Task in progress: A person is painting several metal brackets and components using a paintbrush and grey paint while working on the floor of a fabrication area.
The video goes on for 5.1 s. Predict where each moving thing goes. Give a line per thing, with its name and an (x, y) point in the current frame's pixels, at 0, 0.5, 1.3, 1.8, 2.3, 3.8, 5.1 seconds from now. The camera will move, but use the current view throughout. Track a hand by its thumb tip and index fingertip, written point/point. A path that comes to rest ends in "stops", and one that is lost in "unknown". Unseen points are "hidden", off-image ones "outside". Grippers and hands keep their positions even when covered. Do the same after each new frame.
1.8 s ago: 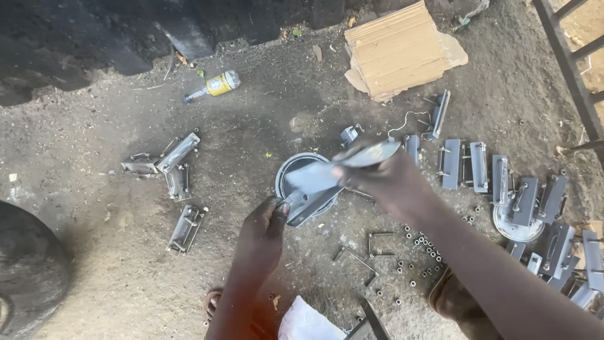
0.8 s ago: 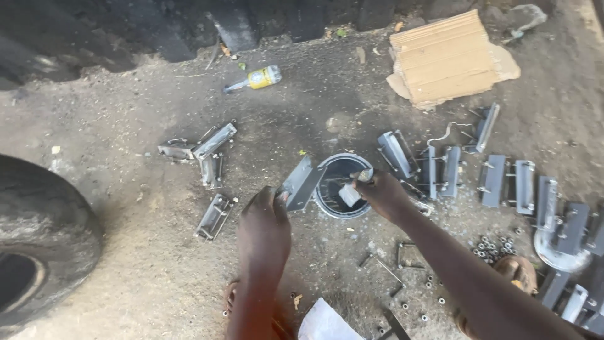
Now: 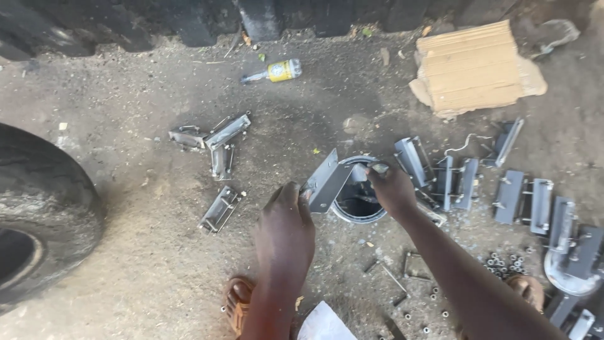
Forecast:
grey paint-covered paintbrush: (369, 171) (461, 173) (480, 153) (502, 155) (501, 158) (477, 169) (419, 174)
grey angle bracket with holes: (326, 182) (374, 197) (378, 190) (384, 196) (379, 194) (383, 202) (388, 201)
left hand: (299, 201)/(304, 194) (334, 200)/(339, 195) (329, 198)/(339, 197) (329, 195)/(338, 208) (330, 193)/(334, 211) (339, 196)/(344, 206) (339, 196)/(351, 208)
right hand: (370, 170)/(374, 170) (495, 178)/(477, 181) (499, 151)/(483, 170) (527, 154)/(515, 159) (513, 162)/(502, 157) (490, 166)/(483, 183) (444, 175)/(431, 191)

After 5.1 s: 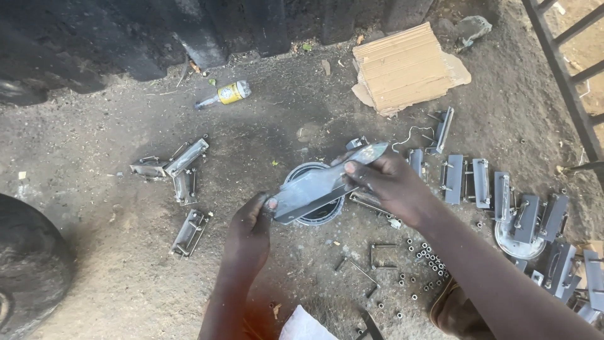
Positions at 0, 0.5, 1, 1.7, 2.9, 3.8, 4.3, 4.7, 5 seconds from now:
grey paint-covered paintbrush: (335, 173) (344, 166) (405, 133) (331, 180) (365, 191) (380, 248) (443, 184) (432, 187) (426, 198)
grey angle bracket with holes: (313, 200) (310, 201) (285, 180) (298, 214) (295, 222) (316, 230) (341, 236) (370, 236) (388, 249)
square steel U-bolt: (378, 256) (378, 256) (378, 256) (378, 256) (378, 256) hidden hidden (397, 194) (404, 209)
left hand: (268, 203)/(283, 212) (267, 205)/(280, 201) (270, 219)/(277, 210) (289, 220)/(295, 225) (272, 232)/(267, 251) (273, 247)/(282, 251) (284, 243)/(307, 242) (318, 234)/(332, 239) (335, 246)/(353, 245)
right hand: (353, 170)/(348, 185) (352, 159)/(345, 171) (410, 122)/(400, 152) (348, 170)/(344, 176) (362, 204)/(363, 175) (382, 255)/(382, 246) (446, 190)/(443, 176) (446, 186)/(416, 175) (431, 201)/(401, 186)

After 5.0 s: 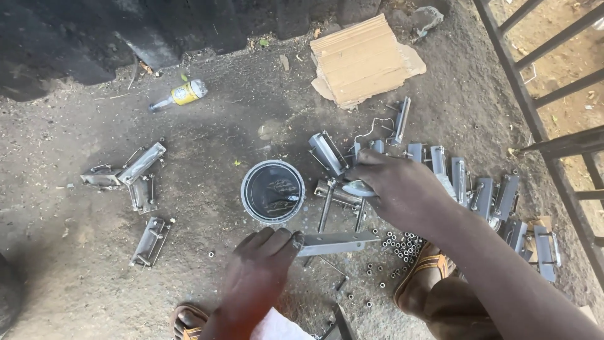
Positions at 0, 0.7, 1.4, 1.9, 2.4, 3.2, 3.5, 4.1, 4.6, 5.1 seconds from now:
grey paint-covered paintbrush: (368, 190) (359, 193) (356, 194) (352, 196) (352, 194) (352, 193) (351, 193) (350, 196) (349, 203) (346, 208)
grey angle bracket with holes: (335, 244) (333, 243) (329, 241) (330, 245) (324, 246) (329, 240) (332, 240) (322, 243) (321, 262) (315, 266)
square steel U-bolt: (344, 203) (340, 208) (337, 206) (335, 209) (335, 206) (335, 206) (336, 206) (330, 208) (334, 219) (330, 224)
left hand: (283, 244)/(301, 242) (283, 241)/(294, 247) (271, 245)/(281, 254) (275, 243)/(290, 245) (259, 248)/(278, 252) (281, 239)/(289, 246) (283, 244)/(285, 256) (267, 245)/(285, 241) (288, 247)/(274, 255) (282, 248)/(282, 245)
right hand: (373, 193)/(344, 180) (363, 200)/(338, 185) (360, 199)/(337, 187) (359, 199)/(336, 190) (357, 199)/(334, 187) (364, 196)/(334, 184) (355, 200)/(333, 181) (352, 202)/(329, 180) (355, 215)/(327, 200) (348, 219)/(324, 206)

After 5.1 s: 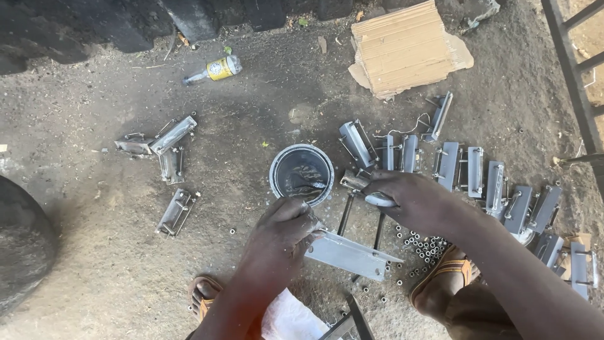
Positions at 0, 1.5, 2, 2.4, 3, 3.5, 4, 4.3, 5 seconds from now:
grey paint-covered paintbrush: (383, 200) (360, 224) (361, 223) (357, 224) (355, 215) (321, 238) (366, 244) (359, 246) (338, 266)
grey angle bracket with holes: (350, 255) (325, 242) (327, 249) (322, 247) (312, 231) (305, 212) (322, 194) (324, 190) (300, 206)
square steel U-bolt: (364, 214) (330, 253) (321, 256) (315, 252) (313, 245) (311, 222) (328, 214) (330, 224) (304, 215)
left hand: (317, 232)/(318, 230) (306, 217)/(304, 217) (306, 220)/(310, 216) (306, 220)/(312, 217) (288, 211)/(293, 213) (289, 199)/(286, 198) (266, 203)/(285, 210) (316, 223)/(340, 232) (302, 223)/(311, 241)
right hand: (384, 212)/(359, 196) (345, 244)/(343, 215) (342, 239)/(339, 220) (339, 239)/(335, 228) (341, 222)/(330, 215) (299, 247)/(321, 254) (333, 208)/(330, 225) (326, 210)/(333, 231) (299, 237)/(301, 253)

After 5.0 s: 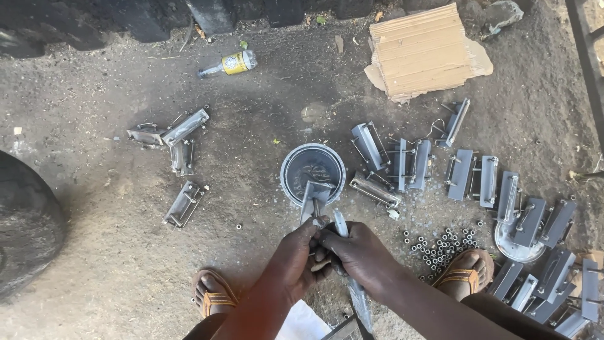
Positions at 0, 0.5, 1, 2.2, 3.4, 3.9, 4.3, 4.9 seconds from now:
grey paint-covered paintbrush: (352, 269) (394, 202) (369, 196) (355, 159) (319, 212) (324, 207) (341, 186) (393, 131)
grey angle bracket with holes: (314, 206) (291, 209) (281, 223) (249, 206) (268, 213) (270, 213) (266, 206) (276, 172)
square steel U-bolt: (318, 215) (275, 215) (267, 228) (245, 209) hidden hidden hidden (270, 192)
left hand: (314, 223)/(324, 242) (292, 237)/(262, 201) (287, 241)/(253, 224) (248, 211)/(224, 214) (277, 209)/(239, 215) (284, 207)/(239, 215) (269, 211)/(240, 211) (269, 186)/(280, 194)
right hand: (313, 237)/(314, 253) (384, 213)/(393, 222) (371, 198)/(368, 192) (358, 157)/(360, 158) (314, 216)/(316, 214) (315, 213)/(329, 189) (336, 191)/(338, 186) (396, 121)/(385, 119)

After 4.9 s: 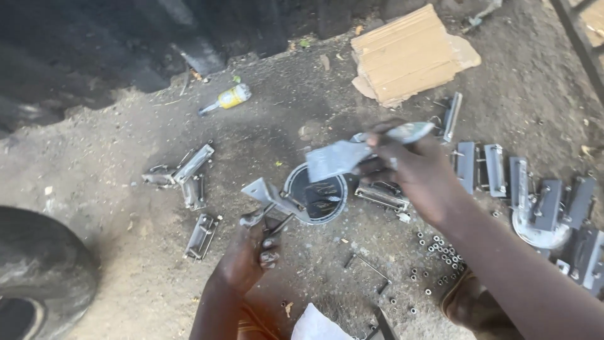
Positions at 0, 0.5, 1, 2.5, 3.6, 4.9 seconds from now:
grey paint-covered paintbrush: (368, 148) (342, 158) (343, 162) (340, 169) (332, 183) (359, 198)
grey angle bracket with holes: (275, 198) (289, 210) (291, 217) (280, 214) (281, 209) (266, 199)
square steel U-bolt: (272, 218) (286, 229) (284, 234) (276, 233) (279, 234) (251, 218)
left hand: (270, 212)/(282, 218) (260, 231)/(287, 233) (271, 219)/(293, 235) (243, 228)/(285, 235) (258, 227)/(286, 229) (276, 233)/(238, 225)
right hand: (367, 140)/(361, 138) (347, 148)/(335, 155) (345, 155)/(338, 161) (339, 164)/(333, 176) (330, 179)/(323, 188) (356, 192)/(350, 204)

